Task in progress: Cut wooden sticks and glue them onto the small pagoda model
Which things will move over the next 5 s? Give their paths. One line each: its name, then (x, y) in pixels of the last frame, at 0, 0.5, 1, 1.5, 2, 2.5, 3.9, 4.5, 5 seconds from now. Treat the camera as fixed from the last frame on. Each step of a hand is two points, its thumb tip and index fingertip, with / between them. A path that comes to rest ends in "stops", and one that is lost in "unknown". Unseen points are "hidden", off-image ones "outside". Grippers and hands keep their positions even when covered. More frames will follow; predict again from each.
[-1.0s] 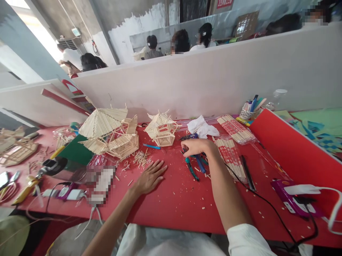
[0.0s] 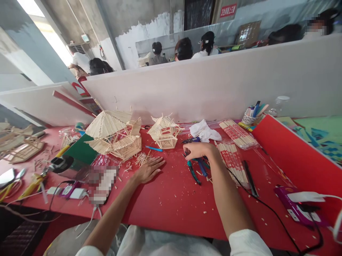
left hand: (160, 172)/(166, 162) (167, 174)/(167, 160) (169, 173)/(168, 160) (168, 171)/(166, 158) (165, 178)/(164, 164) (166, 173)/(164, 162) (152, 158)/(150, 161) (144, 164)/(152, 153) (149, 161)/(152, 150)
right hand: (189, 159)/(188, 155) (189, 159)/(188, 155) (188, 159)/(187, 156) (181, 164)/(178, 161) (177, 160)/(176, 159) (178, 158)/(177, 157) (183, 154)/(183, 153) (170, 160)/(167, 156) (151, 149)/(148, 143)

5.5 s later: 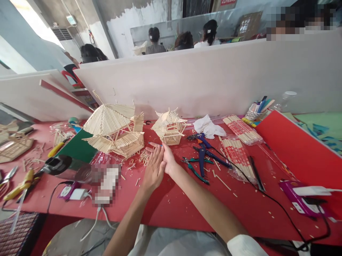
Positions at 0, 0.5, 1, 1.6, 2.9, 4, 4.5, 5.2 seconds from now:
left hand: (165, 161)/(164, 147) (156, 161)/(158, 164) (149, 146)/(150, 145) (152, 146)/(151, 148) (154, 153)/(153, 161) (163, 152)/(162, 159) (153, 148)/(155, 150) (150, 149)/(153, 145)
right hand: (155, 142)/(147, 145) (147, 152)/(146, 157) (174, 154)/(177, 158) (179, 150)/(182, 154) (182, 146)/(185, 150) (178, 150)/(181, 153) (185, 146)/(187, 149) (183, 149)/(184, 152)

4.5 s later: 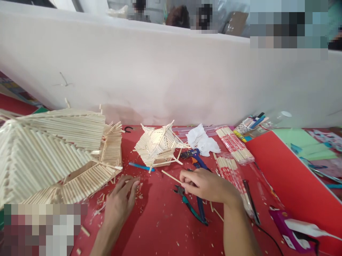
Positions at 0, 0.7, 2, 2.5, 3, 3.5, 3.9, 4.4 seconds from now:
wooden stick: (173, 178) (169, 186) (171, 184) (165, 191) (156, 195) (151, 187) (152, 179) (154, 170)
left hand: (135, 183)/(138, 183) (130, 184)/(135, 178) (135, 189)/(139, 180) (136, 190)/(138, 185) (140, 192)/(141, 188) (143, 192)/(147, 188) (137, 186)/(150, 175) (148, 182)/(153, 176)
right hand: (184, 184)/(185, 189) (181, 190)/(181, 194) (183, 199)/(178, 205) (166, 200)/(163, 200) (155, 202)/(153, 199) (148, 199)/(148, 195) (148, 197)/(146, 193) (148, 196)/(147, 194)

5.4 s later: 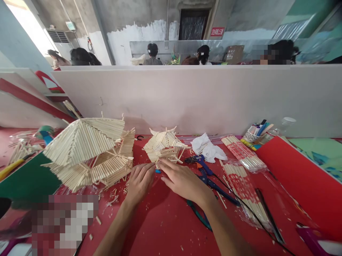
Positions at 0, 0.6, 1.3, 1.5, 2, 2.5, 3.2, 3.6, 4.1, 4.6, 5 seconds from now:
right hand: (162, 177)/(154, 165) (165, 178)/(155, 165) (165, 180)/(156, 163) (166, 179)/(156, 161) (168, 176)/(156, 161) (169, 177)/(156, 161) (189, 176)/(184, 179) (205, 171)/(204, 174) (199, 173)/(199, 175) (199, 168)/(198, 169) (164, 182)/(156, 178)

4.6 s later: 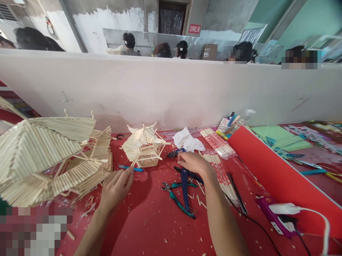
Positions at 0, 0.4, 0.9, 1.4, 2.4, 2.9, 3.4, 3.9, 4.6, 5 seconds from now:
light blue pen: (131, 169) (131, 169) (129, 169) (128, 169) (137, 184) (137, 176) (138, 175) (144, 171) (157, 160) (150, 159)
right hand: (179, 162)/(179, 162) (145, 181)/(138, 178) (145, 184)/(139, 179) (138, 181)/(133, 175) (146, 185)/(143, 182) (139, 178)/(142, 176) (143, 177)/(143, 174) (157, 185)/(146, 174) (149, 161)/(145, 158) (145, 161)/(143, 161)

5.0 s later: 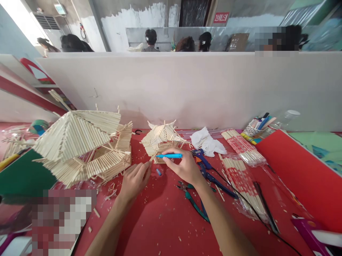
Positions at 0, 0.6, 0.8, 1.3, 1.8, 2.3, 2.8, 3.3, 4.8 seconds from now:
wooden stick: (153, 157) (153, 157) (153, 157) (153, 157) (154, 157) (163, 175) (159, 190) stops
light blue pen: (170, 156) (168, 157) (168, 157) (168, 156) (178, 152) (201, 153) (204, 165) (194, 174) (159, 170)
left hand: (148, 168)/(151, 166) (148, 167)/(151, 166) (148, 167)/(151, 166) (148, 167)/(151, 166) (148, 167)/(150, 167) (155, 179)/(159, 177) (154, 185)/(153, 185) (160, 175)/(163, 173) (153, 173)/(155, 174)
right hand: (165, 157)/(162, 156) (164, 158)/(162, 158) (163, 158)/(162, 157) (164, 158)/(162, 158) (173, 154)/(171, 155) (195, 157)/(189, 155) (201, 171)/(191, 169) (195, 179)/(189, 176) (185, 172)/(183, 170)

